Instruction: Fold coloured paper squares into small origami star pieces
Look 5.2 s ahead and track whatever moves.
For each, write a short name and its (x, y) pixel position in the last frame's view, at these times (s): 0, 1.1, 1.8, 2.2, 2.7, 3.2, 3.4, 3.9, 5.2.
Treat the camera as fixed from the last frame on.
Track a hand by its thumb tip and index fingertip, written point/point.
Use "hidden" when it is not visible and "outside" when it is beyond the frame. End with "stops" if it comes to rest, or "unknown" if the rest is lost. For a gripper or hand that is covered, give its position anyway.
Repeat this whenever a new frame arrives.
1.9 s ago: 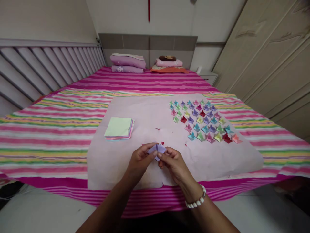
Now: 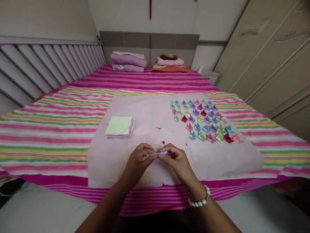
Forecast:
left hand: (157, 155)/(159, 156) (154, 152)/(157, 149) (155, 154)/(154, 153) (158, 153)/(158, 148) (153, 155)/(162, 151) (156, 152)/(157, 151) (157, 152)/(156, 149) (157, 149)/(158, 151) (156, 152)/(154, 150)
right hand: (159, 155)/(159, 152) (162, 150)/(161, 154) (158, 154)/(158, 152) (161, 152)/(156, 150) (161, 150)/(160, 147) (157, 154)/(157, 152) (157, 153)/(158, 157) (154, 156)/(155, 158) (158, 154)/(160, 147)

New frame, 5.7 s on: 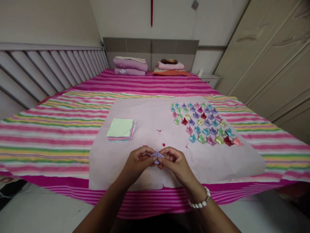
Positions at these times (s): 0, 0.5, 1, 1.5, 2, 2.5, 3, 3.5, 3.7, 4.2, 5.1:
lavender origami paper piece: (157, 156) (158, 157) (157, 154) (157, 155) (156, 156) (156, 156) (155, 158) (156, 156) (157, 156) (156, 158) (160, 148)
left hand: (158, 157)/(157, 155) (157, 156)/(158, 155) (158, 157)/(154, 153) (156, 156)/(152, 148) (157, 158)/(159, 154) (157, 158)/(158, 156) (156, 158)/(157, 157) (157, 157)/(156, 159) (157, 156)/(157, 157) (156, 152)/(152, 159) (155, 149)/(158, 148)
right hand: (158, 159)/(160, 155) (161, 158)/(161, 156) (159, 157)/(160, 151) (157, 157)/(159, 157) (159, 157)/(164, 150) (158, 158)/(163, 150) (158, 157)/(158, 157) (158, 158)/(158, 157) (158, 157)/(160, 160) (159, 153)/(161, 160) (163, 145)/(163, 146)

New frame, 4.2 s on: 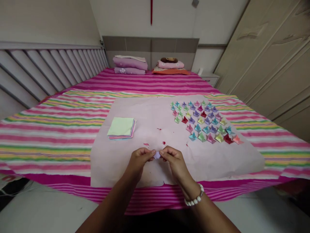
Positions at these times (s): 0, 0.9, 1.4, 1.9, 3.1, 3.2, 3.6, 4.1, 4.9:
lavender origami paper piece: (157, 155) (160, 145) (158, 142) stops
left hand: (156, 150)/(152, 157) (156, 147)/(159, 146) (155, 142)/(157, 142) (157, 143)/(159, 142) (156, 143)/(156, 143) (155, 143)/(155, 143) (154, 145)/(158, 143) stops
right hand: (159, 151)/(161, 157) (163, 144)/(163, 144) (162, 140)/(161, 142) (160, 142)/(159, 142) (163, 143)/(162, 143) stops

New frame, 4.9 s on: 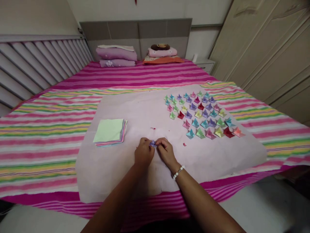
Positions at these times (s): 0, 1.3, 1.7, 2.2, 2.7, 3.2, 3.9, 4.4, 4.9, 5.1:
lavender origami paper piece: (153, 143) (153, 144) (174, 127) stops
light green paper square: (109, 130) (109, 130) (109, 130) (109, 130) (109, 130) (110, 130) (109, 129) (102, 129) (149, 155) (157, 154)
left hand: (150, 146)/(152, 142) (151, 145)/(154, 141) (152, 156)/(154, 149) (146, 160)/(150, 155) (116, 138)/(114, 131) (117, 141)/(115, 132) (112, 137)/(114, 134) (101, 135)/(105, 138) (152, 175)/(155, 166) (140, 164)/(140, 153)
right hand: (160, 146)/(156, 145) (159, 147)/(155, 149) (178, 132)/(175, 133) (179, 128)/(177, 128) (146, 144)/(144, 142) (146, 144)/(144, 145) (146, 144)/(144, 146) (143, 144)/(143, 145) (158, 148)/(153, 146) (167, 147)/(162, 145)

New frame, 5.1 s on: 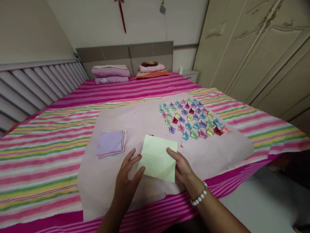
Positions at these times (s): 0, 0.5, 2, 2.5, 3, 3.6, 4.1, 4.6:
light green paper square: (158, 157) (152, 162) (143, 157) (141, 160) (144, 157) (152, 168) stops
left hand: (143, 168)/(142, 158) (146, 171)/(142, 157) (139, 152)/(144, 150) (143, 160)/(146, 154) (153, 167)/(154, 159) (156, 176)/(156, 179) (151, 173)/(150, 159) (152, 174)/(150, 162)
right hand: (166, 149)/(161, 148) (164, 160)/(160, 151) (153, 181)/(156, 150) (157, 173)/(150, 169) (155, 163)/(157, 163) (155, 170)/(152, 157) (155, 166)/(154, 160) (158, 162)/(156, 159)

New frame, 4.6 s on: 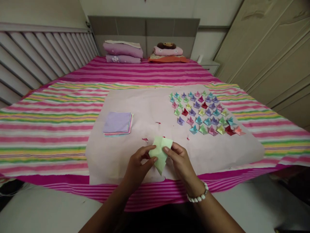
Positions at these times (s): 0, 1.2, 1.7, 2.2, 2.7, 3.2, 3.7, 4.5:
light green paper square: (160, 152) (157, 152) (156, 149) (154, 148) (156, 159) (159, 164) (159, 157) (155, 156)
left hand: (156, 158)/(156, 147) (153, 148)/(152, 152) (150, 146)/(151, 150) (154, 151)/(155, 147) (156, 155)/(156, 153) (157, 158)/(158, 156) (157, 155)/(158, 150) (151, 154)/(150, 139)
right hand: (164, 148)/(162, 145) (160, 145)/(161, 146) (156, 149)/(159, 149) (154, 152)/(158, 150) (159, 150)/(158, 149) (159, 149)/(158, 149) (157, 155)/(156, 150) (161, 152)/(155, 150)

